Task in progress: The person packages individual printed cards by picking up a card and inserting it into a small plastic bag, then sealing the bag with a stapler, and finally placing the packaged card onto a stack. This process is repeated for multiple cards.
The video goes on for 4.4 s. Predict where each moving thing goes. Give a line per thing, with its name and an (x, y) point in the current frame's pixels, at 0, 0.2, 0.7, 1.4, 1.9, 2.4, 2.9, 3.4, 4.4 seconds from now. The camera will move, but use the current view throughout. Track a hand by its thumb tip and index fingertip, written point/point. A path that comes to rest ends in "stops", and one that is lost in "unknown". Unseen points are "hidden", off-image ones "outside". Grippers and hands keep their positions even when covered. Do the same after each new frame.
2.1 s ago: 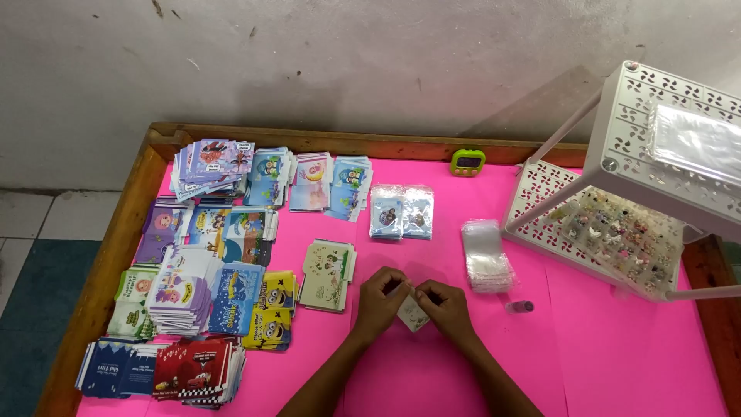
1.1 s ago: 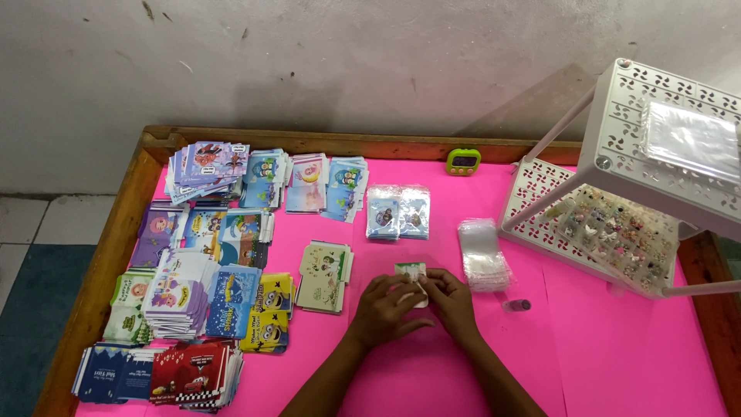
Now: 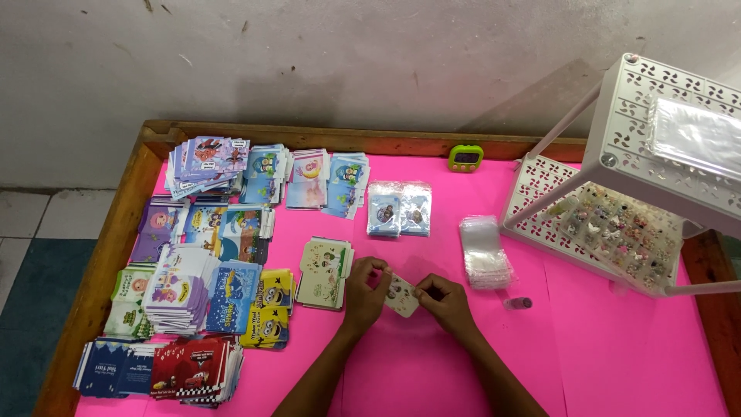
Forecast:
pale green printed card envelope: (401, 295) (402, 294) (408, 283) (423, 272) (414, 263) (420, 290) (427, 293) (436, 288) (422, 290)
small clear plastic bag: hidden hidden hidden hidden hidden hidden hidden (482, 243) (391, 272)
left hand: (387, 268)/(389, 273) (386, 268)/(388, 273) (387, 265)/(389, 273) (412, 282)/(407, 280) (401, 276)/(396, 265) (405, 281)/(406, 278) (414, 291)/(413, 280) (424, 295)/(426, 274) (381, 268)/(384, 251)
right hand: (417, 292)/(414, 295) (422, 293)/(420, 295) (420, 286)/(422, 281) (417, 288)/(434, 260) (429, 280)/(439, 261) (464, 268)/(463, 258) (468, 265)/(483, 256) (458, 269)/(471, 248) (424, 288)/(433, 268)

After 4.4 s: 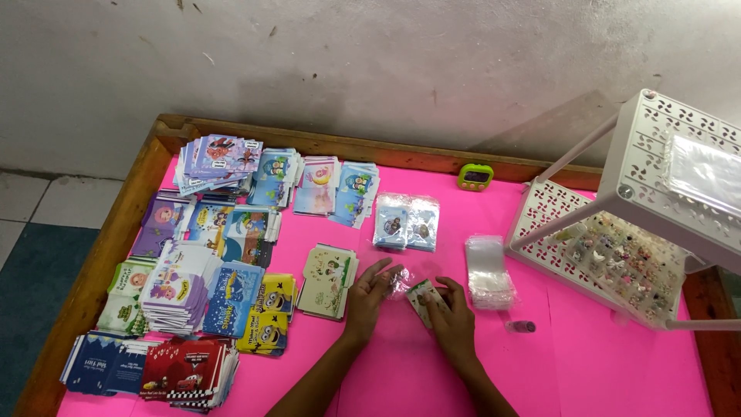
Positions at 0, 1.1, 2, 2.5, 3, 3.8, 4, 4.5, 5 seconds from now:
pale green printed card envelope: (425, 301) (422, 302) (412, 292) (400, 281) (404, 283) (405, 286) (413, 281) stops
small clear plastic bag: (396, 281) (393, 277) (403, 285) (402, 283) (407, 287) (409, 289) (417, 286) stops
left hand: (386, 276)/(389, 260) (396, 281)/(402, 267) (397, 286)/(387, 259) (403, 288)/(391, 260) (408, 295)/(400, 289) (420, 308)/(411, 303) (400, 287)/(401, 277) (401, 286)/(399, 277) (404, 291)/(401, 282)
right hand: (427, 299)/(437, 280) (429, 300)/(439, 284) (419, 308)/(430, 281) (421, 309)/(432, 278) (422, 307)/(431, 279) (425, 305)/(420, 292) (433, 300)/(429, 292) stops

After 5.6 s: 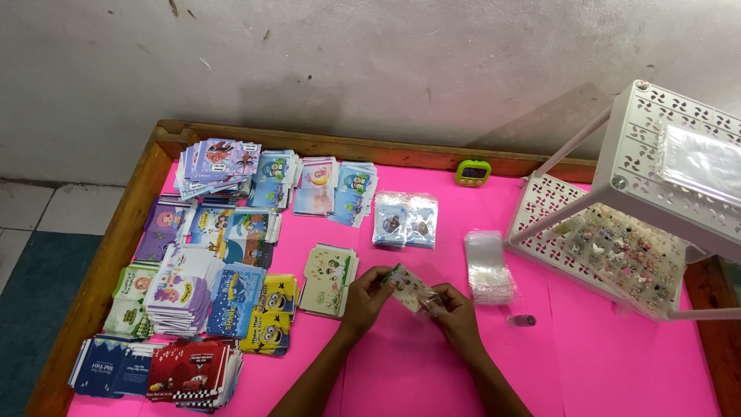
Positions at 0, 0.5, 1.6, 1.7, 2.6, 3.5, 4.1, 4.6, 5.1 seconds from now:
pale green printed card envelope: (409, 288) (413, 282) (415, 279) (415, 279) (416, 225) stops
small clear plastic bag: (413, 291) (414, 278) (415, 274) (415, 274) (417, 220) stops
left hand: (394, 284)/(398, 275) (416, 303)/(412, 289) (402, 287)/(399, 283) (402, 286)/(399, 282) (409, 294)/(404, 280) (407, 290)/(405, 281) (360, 275)/(346, 265) (347, 267)/(344, 271) (360, 273)/(353, 279)
right hand: (429, 312)/(426, 296) (428, 297)/(422, 290) (429, 294)/(425, 290) (428, 295)/(425, 289) (428, 239)/(436, 235) (426, 239)/(439, 232) (415, 302)/(428, 280) stops

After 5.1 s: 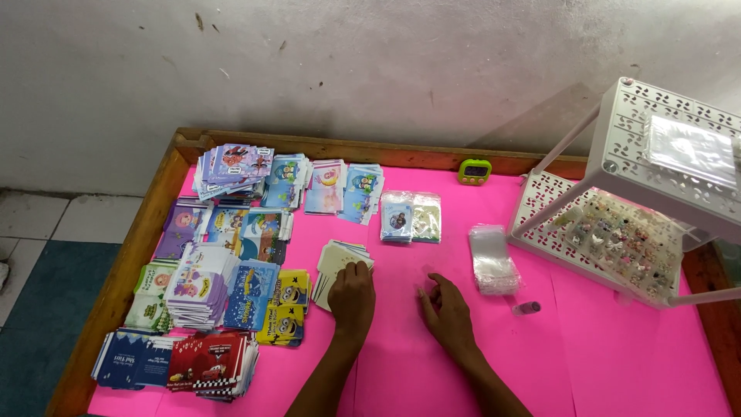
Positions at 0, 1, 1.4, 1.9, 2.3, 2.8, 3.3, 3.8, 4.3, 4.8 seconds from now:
unfolded green card with white back: (339, 272) (412, 316) (404, 300) (407, 292) stops
small glue stick: (527, 308) (527, 308) (527, 308) (524, 304) (445, 305) (436, 328) (437, 324) (443, 293) (434, 286) (429, 278)
left hand: (368, 268)/(361, 273) (414, 285)/(410, 278) (427, 302)/(423, 286) (409, 298)/(421, 283) (408, 300)/(417, 286) (412, 302)/(419, 284) stops
right hand: (420, 296)/(432, 276) (430, 293)/(428, 280) (449, 296)/(455, 285) (511, 306)/(528, 301) (438, 311)/(441, 291) (427, 334)/(430, 321) (426, 322)/(432, 318) (432, 291)/(439, 287) (424, 285)/(431, 280) (418, 281)/(424, 271)

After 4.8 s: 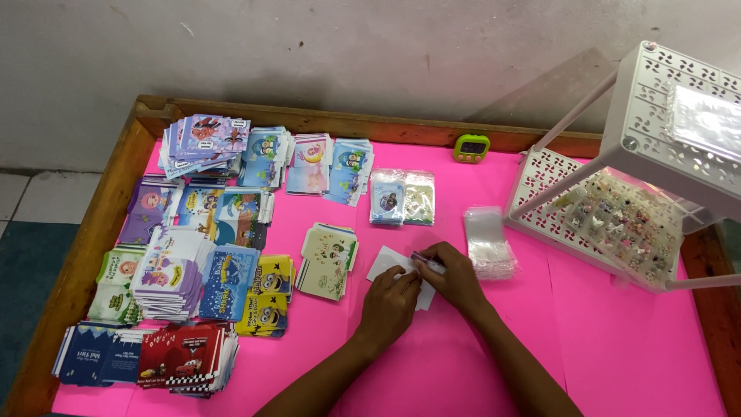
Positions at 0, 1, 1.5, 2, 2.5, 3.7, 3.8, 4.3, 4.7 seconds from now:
small glue stick: (430, 264) (441, 313) (441, 308) (434, 270) (434, 271) (446, 296) (438, 312) (426, 269) (426, 269)
left hand: (416, 288)/(418, 276) (414, 290)/(418, 277) (413, 289)/(418, 276) (420, 290)/(410, 265) (410, 289)/(402, 267) (403, 297)/(410, 267) stops
right hand: (418, 267)/(425, 256) (432, 320)/(432, 307) (431, 314)/(434, 302) (425, 276)/(431, 267) (424, 276)/(430, 267) (434, 297)/(440, 289) (426, 317)/(428, 307) (419, 274)/(423, 264) (416, 271)/(420, 261)

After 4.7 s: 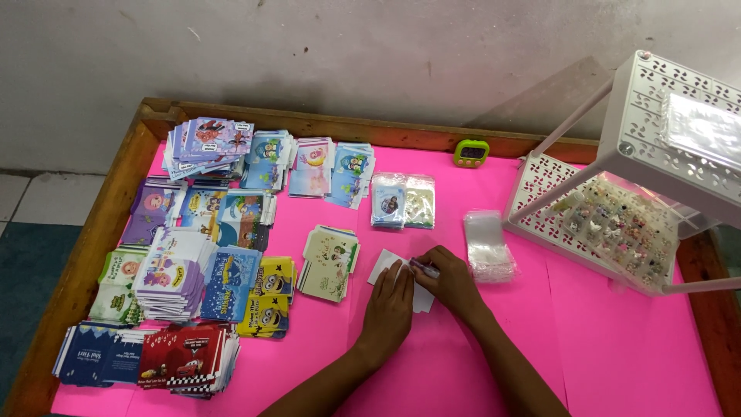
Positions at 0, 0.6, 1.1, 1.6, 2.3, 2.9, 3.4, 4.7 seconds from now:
small glue stick: (425, 270) (439, 314) (439, 315) (428, 268) (447, 278) (446, 302) (426, 265) (443, 304)
right hand: (415, 273)/(419, 263) (429, 318)/(433, 311) (427, 321)/(432, 313) (417, 273)/(423, 263) (436, 283)/(441, 275) (436, 306)/(441, 301) (415, 270)/(420, 260) (431, 309)/(436, 302)

